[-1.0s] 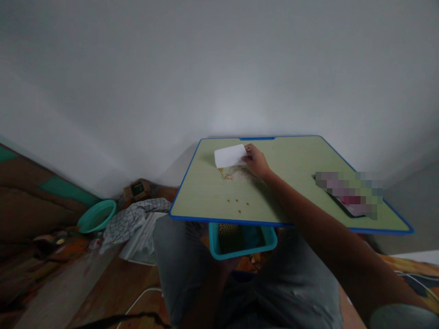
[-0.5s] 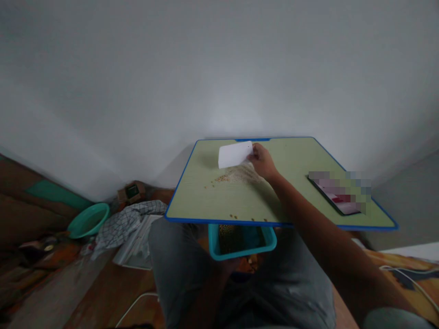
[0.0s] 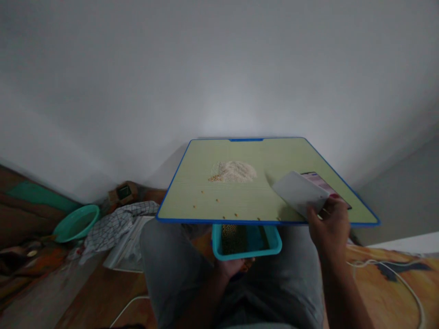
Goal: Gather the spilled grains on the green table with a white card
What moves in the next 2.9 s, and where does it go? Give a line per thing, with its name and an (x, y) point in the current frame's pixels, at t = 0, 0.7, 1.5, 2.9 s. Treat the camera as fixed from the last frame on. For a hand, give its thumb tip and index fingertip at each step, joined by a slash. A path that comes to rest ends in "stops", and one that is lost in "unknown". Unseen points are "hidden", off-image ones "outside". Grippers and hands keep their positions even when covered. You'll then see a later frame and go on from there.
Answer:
white card: (299, 194) (279, 206) (266, 212) (239, 210)
teal rectangular plastic tub: (246, 239) (260, 241) (233, 240) (219, 238)
left hand: (222, 234)/(241, 230) (236, 232)/(256, 230) (215, 228)/(225, 221) (205, 231)/(212, 222)
right hand: (305, 205)/(321, 199) (290, 218)/(301, 198) (282, 221)/(284, 197) (257, 218)/(255, 193)

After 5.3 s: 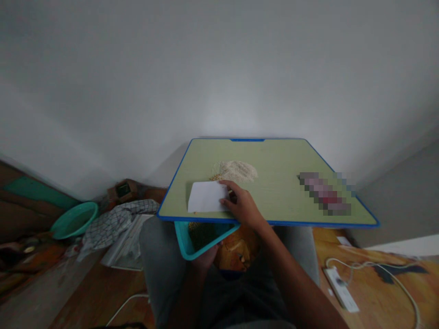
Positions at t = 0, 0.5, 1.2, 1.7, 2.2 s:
white card: (207, 196) (207, 200) (208, 203) (217, 194) (227, 185)
right hand: (224, 202)/(219, 183) (224, 203)/(218, 185) (222, 212)/(217, 197) (226, 206)/(225, 192) (235, 199)/(232, 186)

